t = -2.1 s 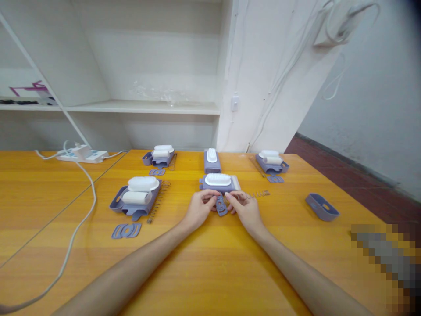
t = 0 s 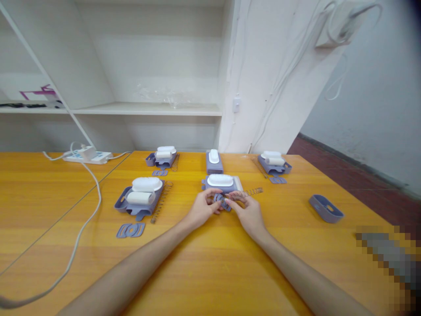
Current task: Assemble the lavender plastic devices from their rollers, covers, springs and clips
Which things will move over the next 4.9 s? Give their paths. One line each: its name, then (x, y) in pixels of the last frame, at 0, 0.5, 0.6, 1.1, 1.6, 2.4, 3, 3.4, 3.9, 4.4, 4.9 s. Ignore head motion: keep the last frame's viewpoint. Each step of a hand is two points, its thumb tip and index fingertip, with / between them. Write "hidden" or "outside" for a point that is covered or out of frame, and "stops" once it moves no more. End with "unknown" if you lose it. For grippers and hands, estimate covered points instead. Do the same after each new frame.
metal coil spring: (246, 193) (240, 203) (237, 207) (242, 208) (240, 199) (223, 191) (228, 208) (226, 210) (234, 186) (236, 206) (227, 184)

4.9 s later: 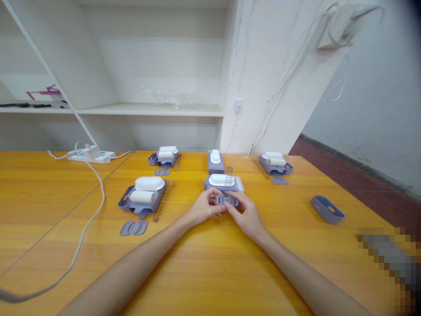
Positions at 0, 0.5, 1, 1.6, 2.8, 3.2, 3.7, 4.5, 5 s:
lavender plastic clip plate: (226, 200) (226, 200) (226, 200) (227, 200) (232, 209) (235, 216) (236, 210) (231, 178) (264, 183)
metal coil spring: (228, 183) (226, 181) (227, 179) (227, 184) (240, 198) (247, 194) (249, 193) (238, 186) (246, 189)
lavender plastic end cap: (328, 211) (328, 211) (328, 211) (328, 211) (240, 221) (241, 219) (240, 213) (230, 198) (227, 198)
left hand: (229, 208)/(223, 198) (229, 206)/(223, 200) (229, 207)/(224, 199) (230, 208)/(222, 197) (233, 218)/(227, 206) (235, 224)/(230, 214) (246, 236)/(237, 210) (224, 205)/(224, 202) (224, 205)/(223, 201)
right hand: (227, 203)/(225, 194) (231, 201)/(226, 194) (232, 200)/(227, 192) (272, 180)/(277, 174) (247, 202)/(237, 191) (247, 201)/(236, 195) (246, 192)/(245, 187) (242, 181)/(242, 180) (234, 184)/(234, 182)

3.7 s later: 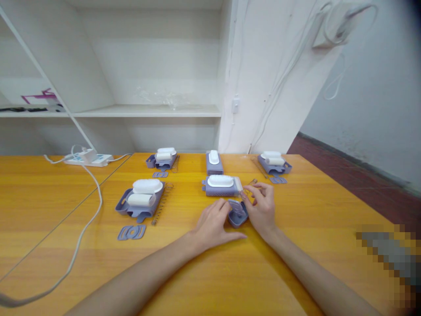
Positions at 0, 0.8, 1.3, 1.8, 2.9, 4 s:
lavender plastic clip plate: (236, 212) (229, 179) (262, 183) (260, 173) (235, 180) (228, 187)
metal coil spring: (247, 193) (237, 187) (244, 189) (243, 187) (230, 189) (227, 193)
lavender plastic end cap: (238, 215) (229, 200) (225, 199) (226, 200) (224, 200) (229, 200)
left hand: (245, 238)/(236, 211) (223, 206)/(223, 203) (223, 206)/(222, 202) (223, 206)/(222, 202) (223, 205)/(223, 203) (225, 207)/(224, 206)
right hand: (245, 193)/(244, 187) (241, 181)/(240, 180) (232, 184)/(233, 183) (235, 183)/(238, 176) (226, 192)/(227, 194) (226, 199)/(229, 189)

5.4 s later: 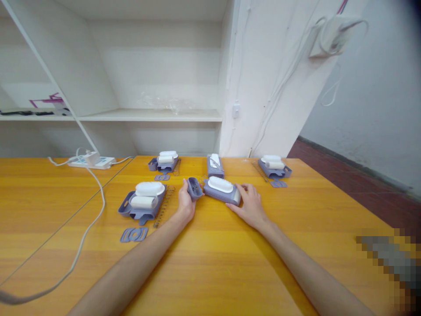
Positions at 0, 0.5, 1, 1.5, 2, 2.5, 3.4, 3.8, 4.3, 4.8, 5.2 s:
lavender plastic clip plate: (215, 163) (238, 208) (220, 173) (212, 166) (220, 170) hidden hidden hidden hidden hidden hidden
metal coil spring: (205, 176) (220, 201) (207, 181) (199, 177) (203, 179) (204, 190) hidden hidden hidden hidden hidden
lavender plastic end cap: (195, 188) (204, 194) (195, 189) (185, 187) (186, 186) (192, 187) (205, 189) (206, 190) stops
lavender device body with white top: (222, 189) (227, 192) (230, 191) (238, 185) (238, 185) (228, 196) (227, 196) (225, 197) (225, 199) (224, 195) (223, 191)
left hand: (186, 180)/(195, 181) (201, 180)/(206, 183) (187, 178)/(195, 181) (184, 177)/(182, 180) (187, 177)/(183, 179) (197, 178)/(193, 175) (213, 189)/(208, 177) (210, 187)/(207, 177) (209, 186)/(210, 179) (210, 188)/(209, 181) (208, 189)/(206, 181)
right hand: (230, 204)/(236, 185) (231, 203)/(239, 183) (234, 199)/(241, 181) (237, 194)/(249, 176) (239, 194)/(249, 177) (235, 204)/(236, 183) (234, 205)/(234, 184) (234, 206)/(232, 185) (231, 209)/(231, 187) (228, 208)/(236, 181) (230, 201)/(237, 181)

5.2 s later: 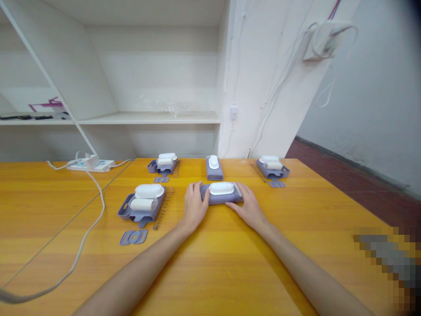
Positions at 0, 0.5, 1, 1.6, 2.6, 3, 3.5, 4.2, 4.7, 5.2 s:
lavender plastic end cap: (205, 193) (208, 193) (231, 230) (280, 236) (318, 233) (325, 232) stops
lavender device body with white top: (222, 192) (223, 192) (232, 208) (262, 213) (301, 210) (306, 211) stops
left hand: (207, 190)/(205, 183) (212, 193)/(209, 184) (220, 205)/(221, 204) (227, 219)/(223, 214) (225, 217)/(222, 214) (217, 204)/(216, 201) stops
right hand: (229, 201)/(235, 182) (231, 199)/(235, 184) (235, 193)/(234, 191) (257, 206)/(250, 189) (278, 188)/(280, 182) (219, 217)/(217, 200) (221, 216)/(219, 203) stops

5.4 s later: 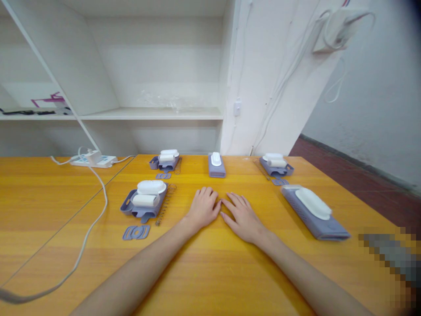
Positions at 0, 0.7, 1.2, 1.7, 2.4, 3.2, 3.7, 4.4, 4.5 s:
white roller: (145, 201) (145, 201) (145, 201) (145, 201) (152, 201) (160, 200) (192, 213) (217, 216) (220, 216)
left hand: (221, 201)/(218, 200) (221, 201)/(218, 200) (221, 201)/(218, 201) (210, 191)/(208, 185) (169, 190)/(150, 185) (174, 195)/(163, 185) (201, 208)/(195, 196) (226, 219)/(223, 200) (229, 221)/(225, 199)

